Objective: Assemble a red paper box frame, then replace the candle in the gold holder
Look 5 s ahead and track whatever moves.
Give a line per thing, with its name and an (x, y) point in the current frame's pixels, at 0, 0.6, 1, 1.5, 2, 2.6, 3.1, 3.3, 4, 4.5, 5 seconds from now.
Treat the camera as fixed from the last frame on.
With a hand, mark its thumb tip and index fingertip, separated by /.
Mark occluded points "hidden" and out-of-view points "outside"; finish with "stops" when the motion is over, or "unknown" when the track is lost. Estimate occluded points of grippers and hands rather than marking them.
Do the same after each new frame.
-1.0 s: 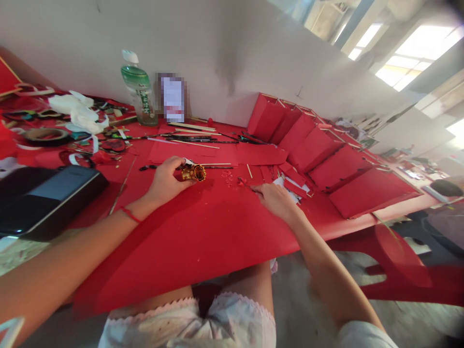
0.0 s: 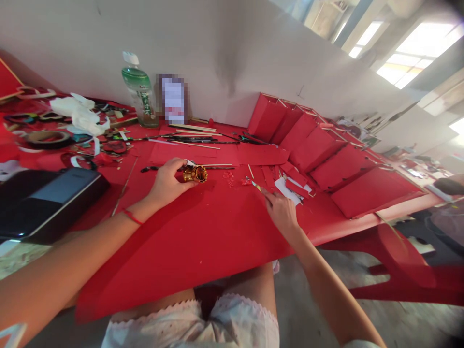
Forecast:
right hand: (268, 199)/(262, 190) (260, 197)/(254, 190) (262, 194)/(253, 188) (261, 194)/(252, 189) (260, 193)/(251, 189) (257, 193)/(250, 186) (264, 198)/(258, 189) (263, 200)/(257, 192) (263, 198)/(257, 191) (259, 198)/(253, 193) (258, 198)/(254, 192)

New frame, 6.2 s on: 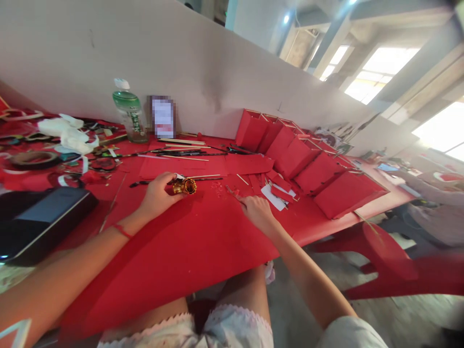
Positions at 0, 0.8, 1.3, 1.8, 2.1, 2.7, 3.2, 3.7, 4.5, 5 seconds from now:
gold candle holder: (185, 187) (187, 187) (187, 189) (191, 190) stops
yellow utility knife: (239, 199) (250, 209) (240, 212) (240, 198) (236, 198) (235, 188) (224, 180) (233, 180) (220, 194) (221, 192)
left hand: (190, 190)/(181, 181) (192, 191)/(182, 182) (190, 193)/(182, 183) (194, 198)/(188, 185) (195, 199)/(189, 186) (192, 198)/(186, 186) (190, 198)/(185, 185) (191, 197)/(185, 185) (193, 197)/(187, 184) (195, 196)/(189, 185)
right hand: (242, 202)/(238, 199) (255, 211)/(249, 214) (240, 211)/(236, 207) (241, 199)/(239, 195) (237, 198)/(233, 196) (242, 189)/(233, 186) (232, 175)/(226, 179) (236, 181)/(228, 178) (227, 195)/(217, 191) (228, 190)/(218, 190)

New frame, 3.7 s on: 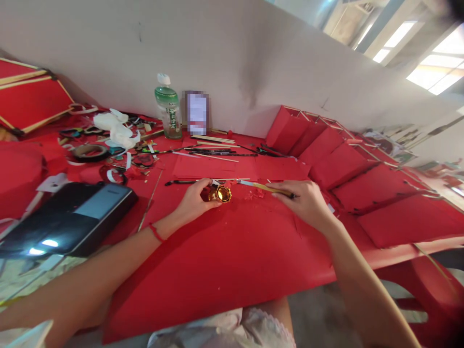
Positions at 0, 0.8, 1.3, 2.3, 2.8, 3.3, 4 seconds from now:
gold candle holder: (221, 194) (225, 196) (225, 197) (226, 200) (228, 204) (227, 210) (225, 206)
yellow utility knife: (270, 189) (254, 204) (257, 203) (252, 206) (260, 203) (271, 215) (264, 213)
left hand: (222, 202)/(216, 188) (225, 203)/(219, 187) (228, 203)/(221, 189) (228, 207)/(222, 193) (230, 214)/(225, 197) (229, 218)/(226, 200) (227, 210)/(220, 190)
right hand: (274, 192)/(265, 186) (264, 207)/(252, 201) (266, 203)/(255, 201) (266, 205)/(254, 204) (271, 203)/(260, 203) (278, 216)/(276, 212) (345, 193)/(340, 185)

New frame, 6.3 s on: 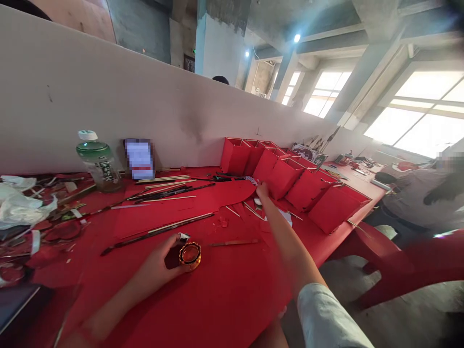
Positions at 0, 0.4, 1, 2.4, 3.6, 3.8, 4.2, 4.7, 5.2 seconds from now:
gold candle holder: (190, 254) (190, 255) (181, 242) (185, 246) (188, 247) (187, 248) (187, 247) (186, 244) (185, 243)
small dark lighter: hidden (256, 186) (217, 223) (202, 243) (204, 246) (204, 246) (206, 244) (211, 233) (212, 237)
left hand: (194, 261)/(189, 241) (193, 262)/(189, 241) (182, 252)/(172, 230) (184, 255)/(173, 237) (190, 257)/(173, 239) (190, 257)/(173, 239) (190, 257)/(173, 241) (191, 255)/(171, 235) (190, 254)/(170, 235)
right hand: (246, 183)/(250, 179) (253, 188)/(257, 185) (218, 227)/(216, 225) (193, 249)/(206, 246) (199, 250)/(207, 246) (200, 249)/(208, 245) (201, 247)/(209, 246) (209, 234)/(218, 240) (211, 235)/(217, 241)

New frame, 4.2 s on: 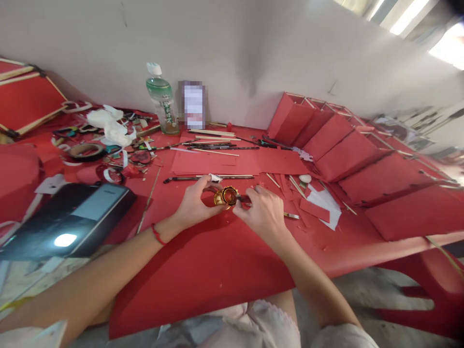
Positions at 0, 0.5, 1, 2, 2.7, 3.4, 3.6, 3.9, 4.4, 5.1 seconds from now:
small dark lighter: (244, 199) (252, 191) (251, 195) (243, 200) stops
left hand: (229, 206)/(216, 186) (230, 204)/(214, 181) (229, 203)/(214, 181) (223, 199)/(214, 180) stops
right hand: (239, 201)/(245, 202) (250, 191)/(257, 199) (250, 193)/(255, 200) (241, 202)/(245, 201) stops

